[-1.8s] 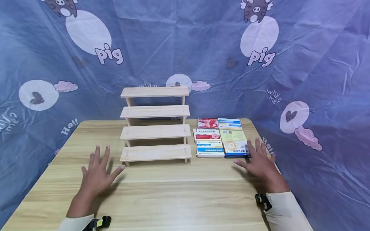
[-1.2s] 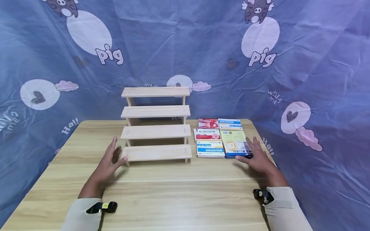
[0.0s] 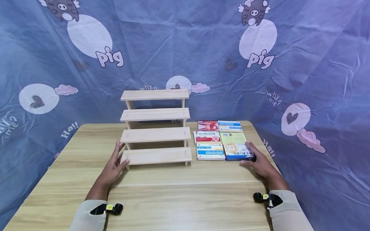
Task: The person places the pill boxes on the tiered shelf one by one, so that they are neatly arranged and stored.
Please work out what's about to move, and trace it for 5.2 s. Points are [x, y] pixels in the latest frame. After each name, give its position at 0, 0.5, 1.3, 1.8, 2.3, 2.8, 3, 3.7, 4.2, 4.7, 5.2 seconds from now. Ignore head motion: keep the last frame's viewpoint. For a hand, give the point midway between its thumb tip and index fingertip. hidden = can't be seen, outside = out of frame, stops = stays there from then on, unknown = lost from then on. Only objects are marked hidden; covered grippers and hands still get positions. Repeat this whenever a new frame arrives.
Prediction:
blue and orange pill box: [238, 152] [239, 152] [239, 151] [241, 152] [242, 151] [243, 147] [241, 145] [235, 134] [227, 123] [214, 109] [198, 97]
right hand: [248, 153] [249, 153] [251, 153] [253, 153] [254, 153] [255, 148] [254, 146] [248, 136] [241, 125] [228, 110] [211, 97]

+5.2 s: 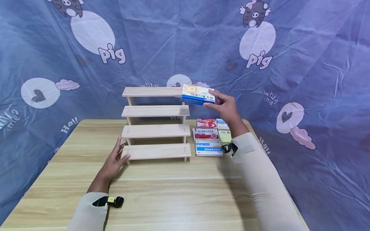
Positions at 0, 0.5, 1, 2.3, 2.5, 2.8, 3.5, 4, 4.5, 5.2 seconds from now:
blue and orange pill box: [198, 95] [178, 85] [162, 83] [143, 87] stops
right hand: [211, 96] [191, 86] [173, 84] [152, 85] [151, 85] [151, 86] [152, 85] [162, 86] [176, 91] [204, 98]

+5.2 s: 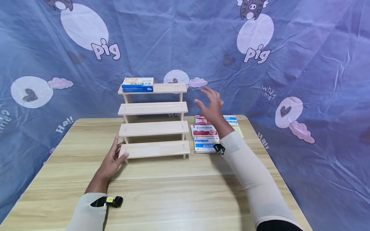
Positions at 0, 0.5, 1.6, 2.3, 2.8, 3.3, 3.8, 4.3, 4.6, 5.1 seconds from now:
light green pill box: [238, 132] [238, 132] [238, 132] [238, 132] [238, 132] [228, 131] [228, 132] [227, 134] stops
right hand: [201, 94] [214, 104] [234, 121] [238, 125] [239, 131] [238, 133] [237, 134] stops

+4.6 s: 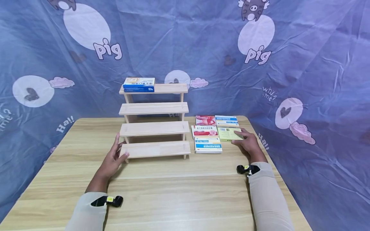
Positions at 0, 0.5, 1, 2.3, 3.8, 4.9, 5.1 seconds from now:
light green pill box: [231, 134] [232, 134] [233, 133] [231, 128] [216, 102] [197, 82] [192, 80]
right hand: [239, 136] [240, 137] [241, 135] [240, 131] [226, 103] [204, 83] [199, 81]

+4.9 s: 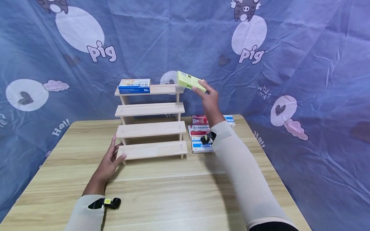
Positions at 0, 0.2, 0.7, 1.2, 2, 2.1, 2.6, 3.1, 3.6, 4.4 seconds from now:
light green pill box: [192, 82] [187, 81] [174, 81] [167, 86] stops
right hand: [199, 83] [195, 81] [182, 81] [174, 84] [172, 85] [173, 85] [179, 85] [189, 88] [199, 93] [216, 99]

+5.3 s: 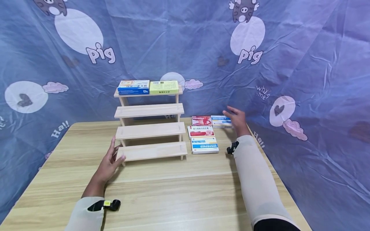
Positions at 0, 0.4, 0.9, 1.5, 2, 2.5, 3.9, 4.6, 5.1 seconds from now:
white and light blue pill box: [222, 121] [222, 121] [222, 121] [222, 122] [221, 122] [222, 121] [226, 120] [225, 115] [221, 112]
right hand: [230, 109] [231, 112] [231, 118] [230, 121] [229, 121] [230, 121] [235, 119] [235, 115] [232, 112]

